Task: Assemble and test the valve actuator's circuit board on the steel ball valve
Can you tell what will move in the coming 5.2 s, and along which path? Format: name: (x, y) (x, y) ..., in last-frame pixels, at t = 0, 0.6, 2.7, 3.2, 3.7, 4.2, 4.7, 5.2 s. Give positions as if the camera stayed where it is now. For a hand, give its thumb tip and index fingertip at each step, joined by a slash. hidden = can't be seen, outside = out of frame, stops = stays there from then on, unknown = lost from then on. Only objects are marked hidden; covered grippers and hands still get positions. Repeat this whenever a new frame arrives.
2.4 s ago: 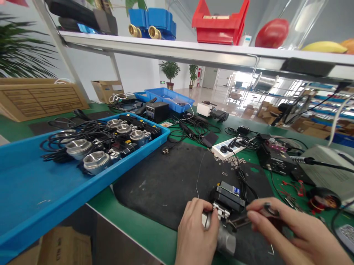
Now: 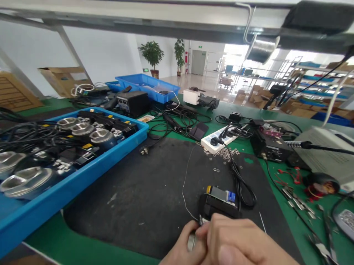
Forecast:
steel ball valve with black actuator and circuit board: (218, 211) (216, 205) (216, 215) (216, 215) (216, 215) (227, 230) (266, 236) (286, 229)
black power cord with plug: (240, 181) (240, 181) (240, 181) (240, 181) (240, 181) (240, 181) (240, 181) (206, 167)
left hand: (211, 246)/(221, 241) (219, 258)/(222, 245) unknown
right hand: (214, 252)/outside (206, 225)/(221, 261) unknown

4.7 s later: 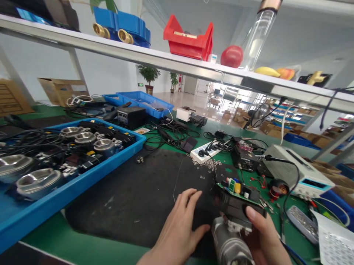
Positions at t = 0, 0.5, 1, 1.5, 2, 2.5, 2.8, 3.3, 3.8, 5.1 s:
steel ball valve with black actuator and circuit board: (235, 221) (247, 214) (221, 193) (217, 191) (217, 187) (217, 187) (216, 190) (219, 196) (222, 200) (221, 186)
black power cord with plug: (215, 175) (193, 170) (187, 166) (192, 168) stops
left hand: (201, 225)/(204, 196) (183, 172)/(194, 169) (173, 171)/(185, 170) (216, 177)/(209, 160) (217, 169)/(212, 161) (216, 170)/(211, 162) (218, 174)/(212, 162) (224, 190)/(215, 166) (225, 207)/(217, 171) (225, 168)/(219, 164)
right hand: (246, 206)/(236, 188) (254, 204)/(246, 183) (226, 185)/(228, 170) (222, 181)/(222, 168) (222, 171)/(221, 164) (221, 172)/(221, 164) (226, 174)/(223, 164) (233, 177)/(230, 172) (234, 187)/(233, 187) (227, 160)/(227, 166)

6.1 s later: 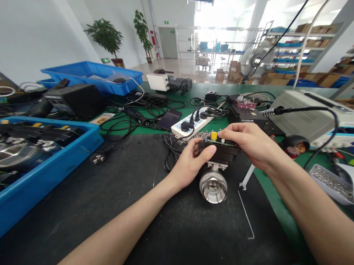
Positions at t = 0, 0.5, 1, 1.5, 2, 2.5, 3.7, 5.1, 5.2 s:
steel ball valve with black actuator and circuit board: (216, 165) (215, 165) (215, 165) (215, 165) (216, 165) (216, 166) (224, 192) (215, 192) (212, 194)
left hand: (216, 146)/(211, 141) (215, 146)/(210, 142) (215, 146)/(210, 141) (216, 146)/(209, 140) (216, 148)/(210, 141) (217, 149)/(210, 140) (221, 216)/(217, 160) (208, 227)/(211, 162) (203, 230)/(210, 161)
right hand: (217, 134)/(222, 140) (216, 133)/(224, 141) (215, 133)/(223, 141) (217, 134)/(220, 141) (216, 135)/(221, 141) (217, 136)/(223, 141) (246, 186)/(245, 185) (243, 188)/(242, 165) (240, 202)/(248, 149)

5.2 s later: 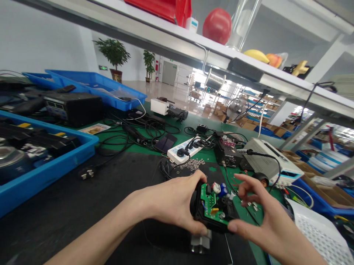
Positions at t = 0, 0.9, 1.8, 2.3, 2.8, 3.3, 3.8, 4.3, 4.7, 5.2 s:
left hand: (205, 239)/(209, 186) (199, 213)/(204, 220) (204, 204)/(211, 194) (205, 202)/(212, 188) (205, 203)/(211, 189) (205, 202)/(210, 189) (205, 204)/(213, 189) (207, 203)/(213, 187) (207, 204)/(214, 191) (208, 204)/(215, 191)
right hand: (228, 218)/(233, 180) (206, 224)/(221, 182) (205, 224)/(219, 183) (206, 222)/(219, 184) (206, 223)/(219, 184) (206, 223)/(220, 184) (207, 224)/(221, 185) stops

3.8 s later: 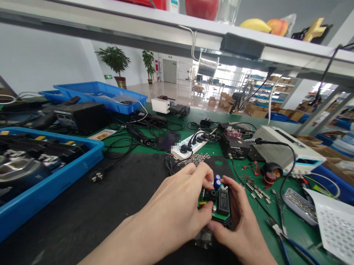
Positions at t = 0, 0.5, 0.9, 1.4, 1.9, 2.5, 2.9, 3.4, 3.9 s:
black power cord with plug: (170, 164) (170, 164) (170, 164) (170, 164) (170, 164) (170, 164) (170, 164) (170, 164) (173, 185)
left hand: (204, 201)/(211, 186) (207, 200)/(211, 183) (206, 202)/(213, 187) (208, 201)/(213, 188) (207, 200)/(211, 186) (207, 201)/(212, 187) (207, 198)/(207, 176) (175, 158)/(176, 156) (189, 152)/(185, 147)

